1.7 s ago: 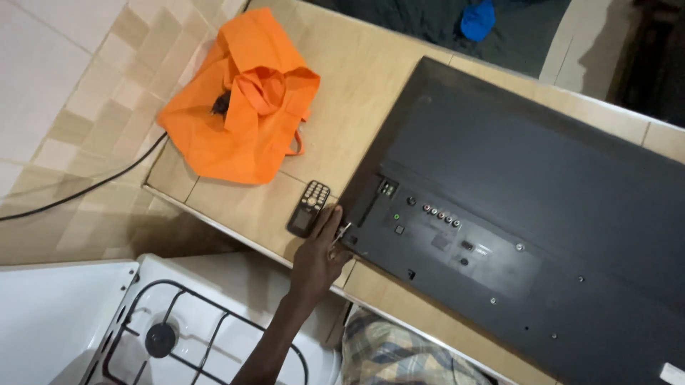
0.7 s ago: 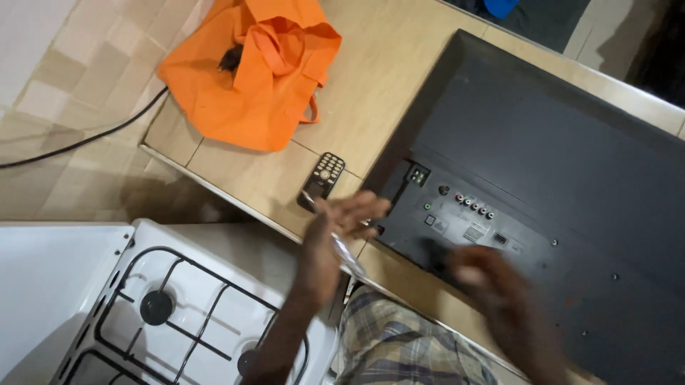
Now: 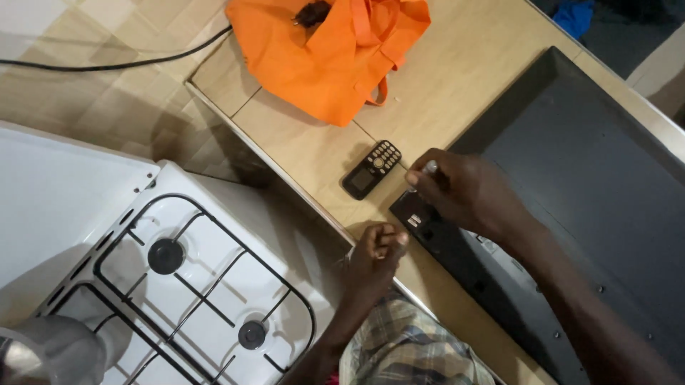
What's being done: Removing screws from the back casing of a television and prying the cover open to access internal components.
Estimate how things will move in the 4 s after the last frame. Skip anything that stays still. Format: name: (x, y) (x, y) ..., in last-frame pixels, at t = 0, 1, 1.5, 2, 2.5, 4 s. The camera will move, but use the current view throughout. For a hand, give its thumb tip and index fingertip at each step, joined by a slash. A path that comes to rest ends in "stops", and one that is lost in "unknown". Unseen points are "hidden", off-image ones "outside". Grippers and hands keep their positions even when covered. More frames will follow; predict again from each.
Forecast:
small clear-handled tester screwdriver: (422, 172) (383, 162) (380, 166) (389, 213) (522, 169) (370, 175)
left hand: (403, 236)/(396, 231) (430, 234)/(403, 220) (432, 234)/(402, 218) (432, 250)/(420, 224) (431, 234)/(416, 234) (435, 239)/(416, 234)
right hand: (410, 178)/(414, 186) (376, 162)/(391, 174) (371, 164)/(382, 167) (388, 218)/(394, 212) (520, 173)/(527, 165) (374, 185)/(377, 183)

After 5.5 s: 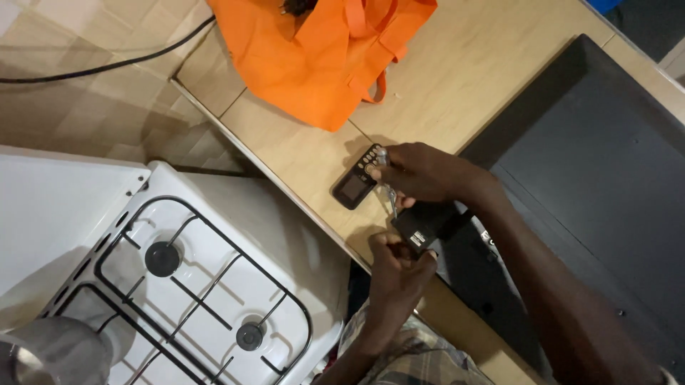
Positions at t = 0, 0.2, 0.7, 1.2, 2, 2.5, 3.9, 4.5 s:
long black plastic TV back cover: (551, 321) (621, 359) outside outside outside outside outside outside
small clear-handled tester screwdriver: (387, 184) (394, 187) (547, 210) (565, 321) (506, 324) (538, 352) hidden hidden
left hand: (429, 254)/(404, 240) (436, 251)/(393, 215) (435, 253)/(402, 223) (456, 256)/(404, 216) (445, 256)/(414, 228) (443, 275)/(414, 205) (580, 171)/(592, 141) (598, 145)/(550, 139)
right hand: (370, 172)/(394, 185) (381, 177)/(390, 184) (575, 192)/(545, 206) (584, 291)/(545, 292) (502, 346)/(529, 290) (545, 362)/(546, 319) outside outside

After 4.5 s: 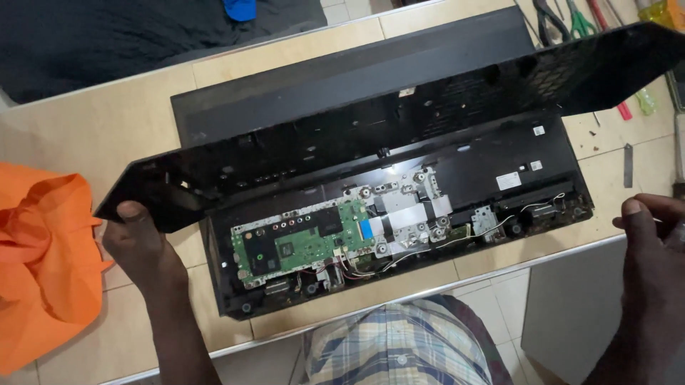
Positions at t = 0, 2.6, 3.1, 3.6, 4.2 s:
long black plastic TV back cover: (407, 118) (50, 194) outside (13, 166) (172, 125)
small clear-handled tester screwdriver: hidden hidden hidden (223, 192) (235, 167)
left hand: (124, 200)/(148, 198) outside outside outside (227, 346)/(209, 320)

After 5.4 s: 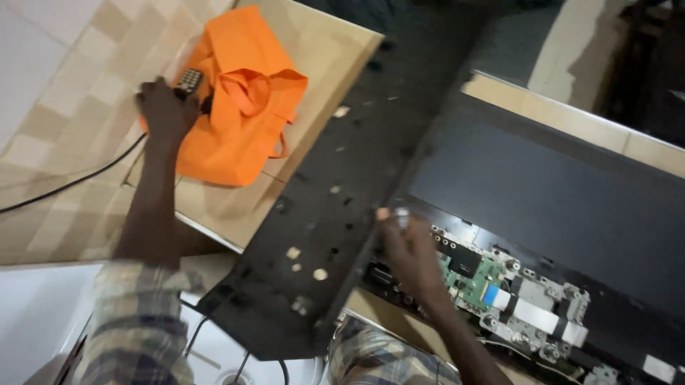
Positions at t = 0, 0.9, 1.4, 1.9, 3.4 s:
long black plastic TV back cover: (380, 144) (315, 139) (329, 148) (328, 133) (397, 174)
small clear-handled tester screwdriver: (401, 218) (317, 205) (376, 262) outside outside
left hand: (196, 96)/(170, 90) (289, 230)/(283, 210) (321, 222)/(334, 200) (315, 208)/(329, 177) (389, 268)/(374, 248)
right hand: (385, 211)/(385, 246) (312, 214)/(313, 223) (357, 267)/(363, 289) outside outside

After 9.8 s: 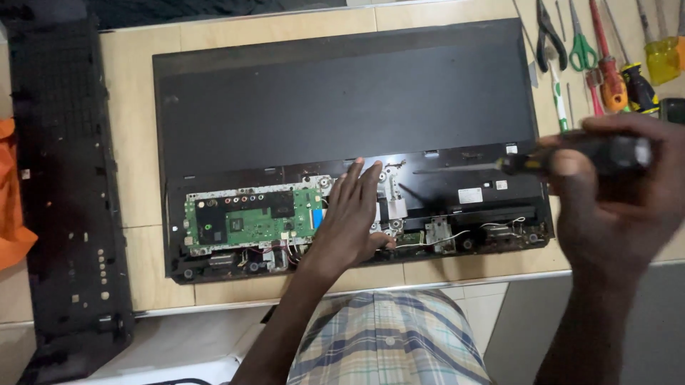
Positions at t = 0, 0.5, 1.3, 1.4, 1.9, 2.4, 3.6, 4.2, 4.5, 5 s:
long black-handled screwdriver: (530, 163) (456, 153) (445, 148) (444, 147) (423, 144) (406, 148) (391, 154) (392, 154) (395, 156) (405, 151)
left hand: (392, 245)/(379, 165) (392, 245)/(375, 165) (392, 245)/(373, 167) (392, 245)/(374, 167) (392, 245)/(374, 167) (397, 161)/(410, 122) (413, 169)/(393, 137) (411, 174)/(396, 136) (412, 172)/(405, 135) (396, 172)/(405, 135)
right hand: (569, 147)/(598, 128) (458, 142)/(487, 119) (445, 141)/(474, 115) (444, 140)/(473, 115) (419, 148)/(428, 108) (428, 164)/(391, 141) (401, 170)/(394, 121) (414, 154)/(396, 124) (393, 164)/(402, 125) (413, 162)/(417, 107)

